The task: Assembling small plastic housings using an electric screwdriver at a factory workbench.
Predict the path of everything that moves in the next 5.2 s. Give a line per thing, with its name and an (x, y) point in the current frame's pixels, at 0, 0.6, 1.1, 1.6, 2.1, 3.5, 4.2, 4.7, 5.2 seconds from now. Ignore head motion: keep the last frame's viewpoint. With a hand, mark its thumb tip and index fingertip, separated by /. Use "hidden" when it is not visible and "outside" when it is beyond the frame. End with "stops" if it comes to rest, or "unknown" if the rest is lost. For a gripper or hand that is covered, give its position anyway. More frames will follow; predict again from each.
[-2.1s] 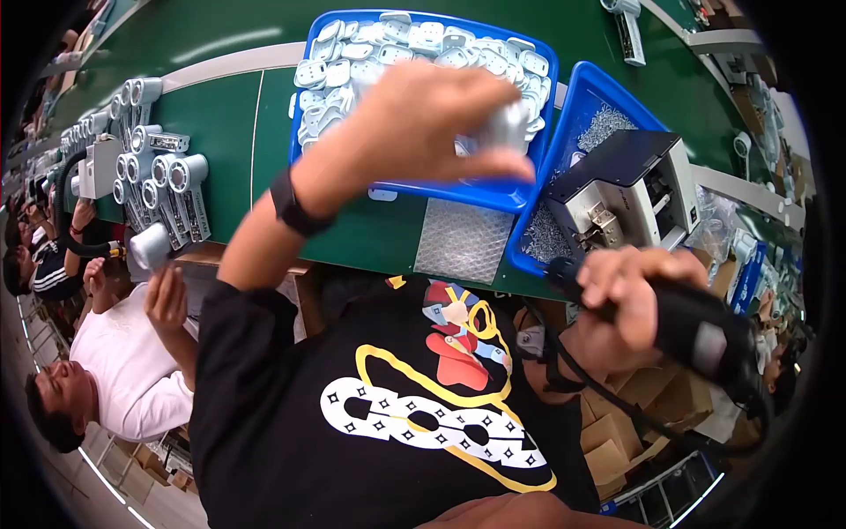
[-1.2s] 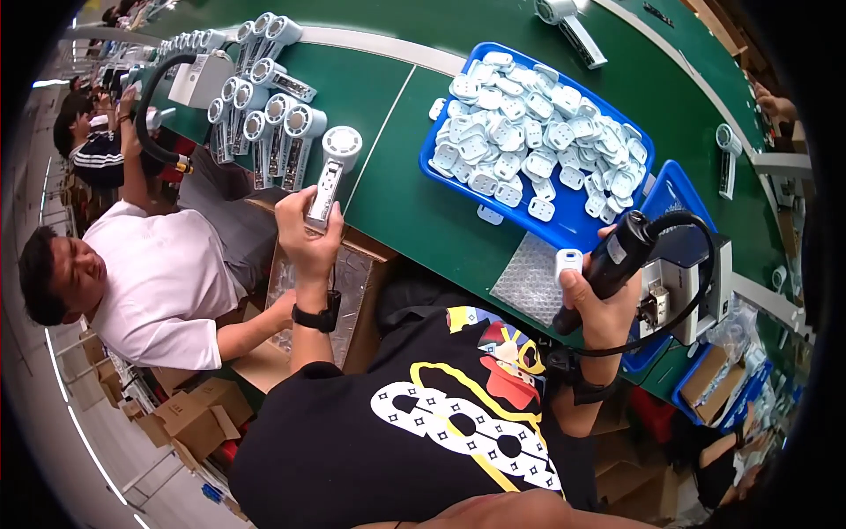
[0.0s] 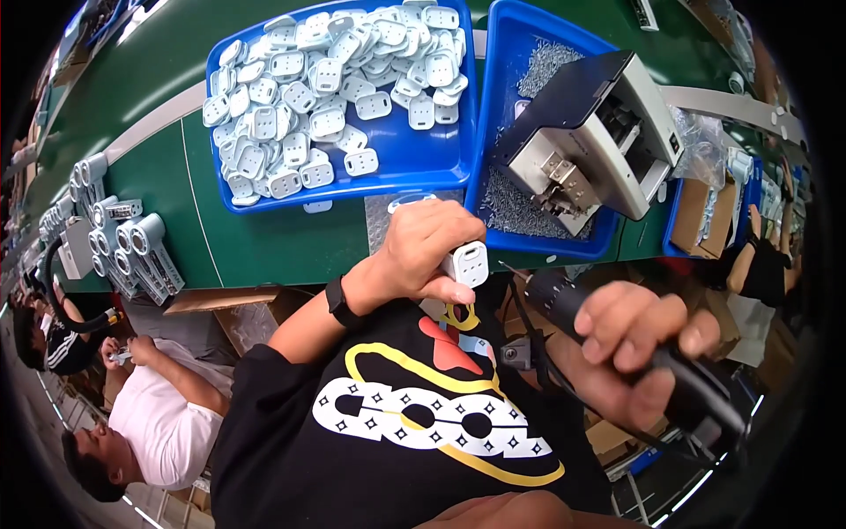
black electric screwdriver: (634, 350) (589, 385) (642, 288) (664, 172) (655, 283) (598, 394) (594, 356) (603, 377) (575, 334)
pale blue handheld fan housing: (436, 235) (432, 238) (433, 239) (438, 234) (436, 235) (430, 244) (497, 338) (510, 335) (480, 314)
small pale blue end cap: (471, 264) (474, 269) (476, 264) (469, 265) (470, 263) (475, 259) (520, 357) (525, 362) (500, 332)
left hand: (477, 309)/(477, 237) (481, 317)/(480, 241) (483, 310)/(479, 233) (471, 319)/(473, 237) (473, 319)/(474, 238) (481, 314)/(478, 237) (514, 400)/(541, 309) (525, 377)/(528, 322) (515, 356)/(505, 288)
right hand: (660, 402)/(701, 334) (582, 469)/(658, 403) (638, 252)/(670, 227) (680, 163)/(685, 137) (680, 290)/(692, 248) (594, 446)/(648, 390) (505, 374)/(552, 307) (520, 381)/(557, 322) (500, 355)/(529, 271)

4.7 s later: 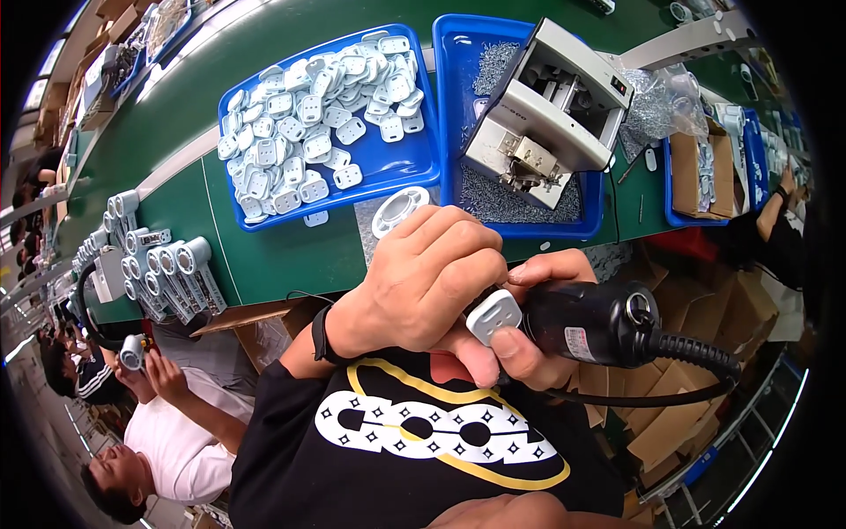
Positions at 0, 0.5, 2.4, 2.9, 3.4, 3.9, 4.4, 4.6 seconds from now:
black electric screwdriver: (588, 324) (547, 281) (392, 228) (486, 245) (607, 167) (611, 171) (614, 133) (612, 171)
pale blue handheld fan housing: (434, 251) (394, 227) (211, 55) hidden hidden hidden hidden hidden
pale blue handheld fan housing: hidden (210, 258) (208, 331) (375, 256) (397, 205) (394, 197) (392, 213) (382, 221)
small pale blue end cap: (494, 316) (464, 286) hidden hidden hidden hidden hidden hidden
small pale blue end cap: hidden hidden (376, 307) (431, 276) (441, 243) (442, 247) (425, 247) (422, 242)
left hand: (503, 339)/(488, 271) (485, 312)/(459, 240) (264, 309)/(241, 276) (445, 305)/(445, 230) (466, 279)/(450, 206) (468, 285)/(456, 216) (445, 288)/(442, 220) (439, 286)/(438, 219)
right hand: (496, 341)/(516, 264) (466, 311)/(487, 226) (358, 295)/(340, 179) (427, 281)/(460, 188) (589, 143)/(633, 124) (606, 136)/(631, 113) (569, 101)/(598, 82) (574, 116)/(603, 98)

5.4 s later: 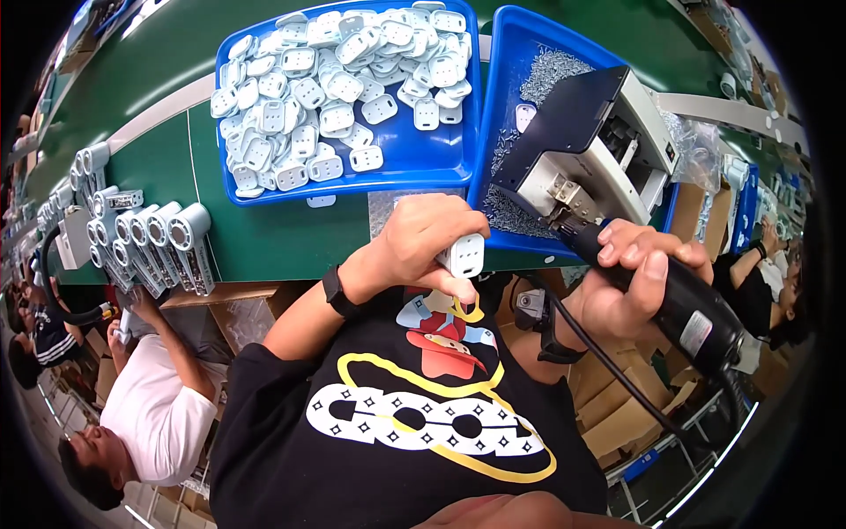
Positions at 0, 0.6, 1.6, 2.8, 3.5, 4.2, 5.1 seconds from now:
black electric screwdriver: (657, 291) (663, 299) (658, 267) (616, 387) (605, 380) (652, 323) (470, 325)
pale blue handheld fan housing: (439, 238) (438, 241) (478, 215) (452, 250) (452, 251) (456, 253) (413, 330)
small pale blue end cap: (467, 255) (460, 259) (495, 208) (477, 266) (480, 272) (479, 272) (392, 302)
left hand: (477, 307)/(480, 230) (471, 313)/(476, 234) (515, 227)/(502, 193) (485, 320)/(492, 243) (479, 331)/(491, 250) (481, 332)/(488, 249) (335, 298)/(414, 268)
right hand: (656, 251)/(682, 236) (676, 266)/(703, 247) (663, 238)/(676, 224) (634, 484)/(699, 406) (628, 448)/(685, 394) (676, 338)/(708, 299) (646, 211)/(658, 211)

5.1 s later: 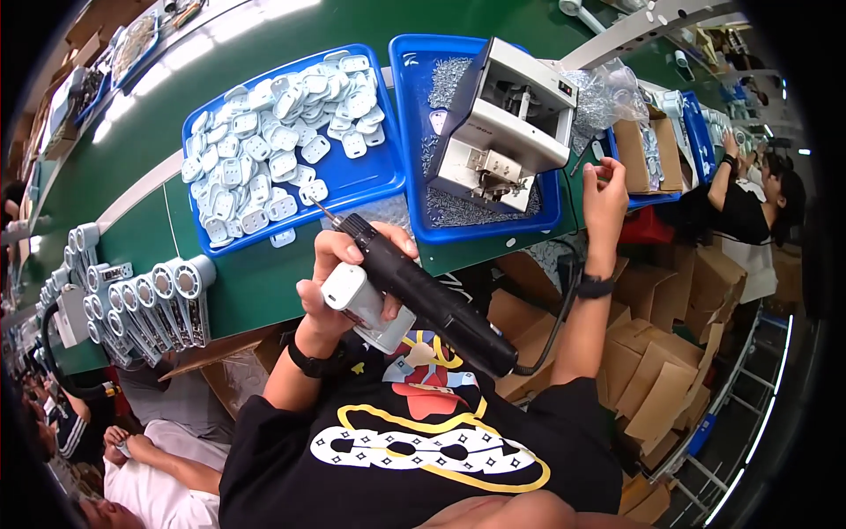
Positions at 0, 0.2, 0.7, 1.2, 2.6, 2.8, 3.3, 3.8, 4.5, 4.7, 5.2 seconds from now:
black electric screwdriver: (426, 294) (416, 291) (381, 272) (373, 248) (371, 240) (371, 241) (377, 241) (391, 251) (390, 261) (392, 260) (438, 282)
pale blue handheld fan housing: (370, 311) (359, 311) (323, 283) (327, 267) (331, 263) (330, 263) (328, 258) (342, 255) (360, 263) (358, 262) (390, 280)
small pale blue end cap: (342, 286) (346, 287) (332, 253) (335, 240) (336, 243) (334, 243) (329, 243) (320, 242) (314, 242) (314, 244) (353, 239)
thin metal pick tool: hidden hidden (625, 172) (511, 231) (500, 228) (494, 228) (502, 223) (509, 217) (496, 204) (525, 230) (591, 157)
left hand: (288, 287)/(357, 251) (304, 287)/(361, 254) (300, 242)/(355, 223) (310, 225)/(364, 218) (308, 228)/(371, 223) (306, 228)/(367, 223) (300, 227)/(361, 222) (288, 227)/(345, 221) (284, 228)/(334, 222) (283, 229)/(332, 223) (323, 215)/(373, 220)
right hand: (588, 165)/(601, 163) (579, 144)/(594, 148) (609, 190)/(609, 197) (529, 271)/(530, 267) (507, 259)/(503, 256) (507, 261)/(502, 258) (512, 256)/(511, 243) (527, 246)/(513, 245) (514, 231)/(510, 231) (547, 250)/(540, 249) (510, 283)/(531, 244)

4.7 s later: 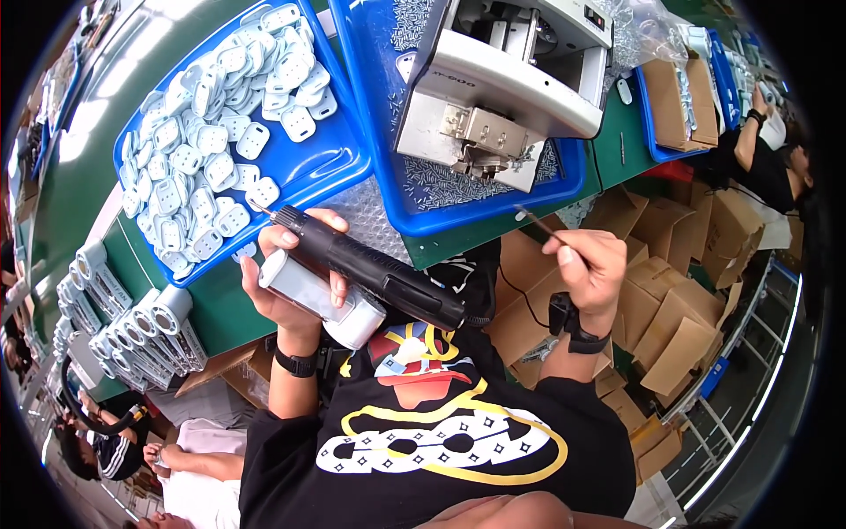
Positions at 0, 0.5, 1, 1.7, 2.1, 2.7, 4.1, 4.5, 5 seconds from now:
black electric screwdriver: (370, 267) (426, 306) (658, 329) (593, 436) (554, 407) (576, 362) (586, 310) (314, 139) (275, 67)
pale blue handheld fan housing: (321, 298) (355, 362) (370, 379) (329, 264) (336, 260) (333, 261) (108, 37) stops
pale blue handheld fan housing: hidden hidden (155, 338) (155, 338) (155, 338) (155, 338) (155, 338) (177, 331) (225, 409)
small pale blue end cap: (272, 268) (310, 270) (388, 332) (389, 266) (397, 266) (396, 260) hidden hidden hidden
thin metal pick tool: (539, 224) (637, 128) (637, 128) hidden hidden hidden hidden hidden hidden
left hand: (235, 258)/(287, 239) (267, 245)/(329, 241) (420, 371)/(412, 263) (427, 321)/(396, 230) (431, 328)/(402, 231) (437, 321)/(408, 232) (154, 250)/(124, 233) (205, 339)/(173, 340) (222, 366)/(186, 344)
right hand: (566, 232)/(558, 228) (519, 293)/(548, 260) (714, 460)/(800, 300) unknown

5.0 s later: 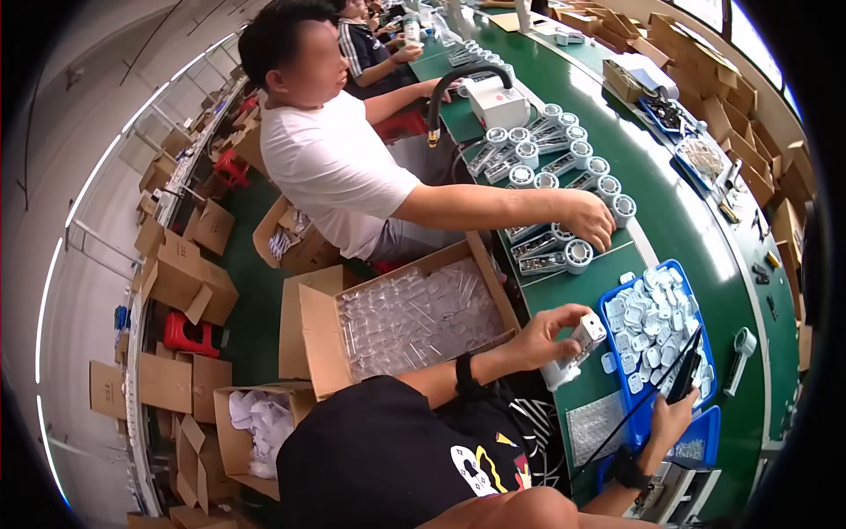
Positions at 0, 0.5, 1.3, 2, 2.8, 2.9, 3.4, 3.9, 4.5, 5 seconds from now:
black electric screwdriver: (683, 373) (628, 479) (668, 526) (667, 507) (681, 502) (681, 501) (687, 494) (669, 361) (682, 405) (649, 432)
pale blue handheld fan housing: (575, 350) (625, 442) (619, 438) (614, 439) (611, 443) (611, 442) (612, 441) (675, 372) (726, 282) (726, 282)
small pale blue end cap: hidden hidden hidden hidden hidden hidden hidden hidden (648, 402) (620, 422)
left hand: (581, 345)/(591, 313) (591, 487)/(620, 467) (595, 482)/(619, 460) (595, 484)/(619, 459) (597, 484)/(619, 460) (596, 484)/(619, 460) (601, 487)/(625, 461) (715, 292)/(726, 274) (564, 302)/(572, 275) (518, 297)/(532, 266)
right hand: (664, 395)/(692, 383) (602, 464)/(633, 465) outside outside/(697, 514) outside/(715, 500) outside/(715, 498) outside/(715, 497) (651, 384)/(675, 382) (653, 391)/(673, 395) (629, 414)/(645, 416)

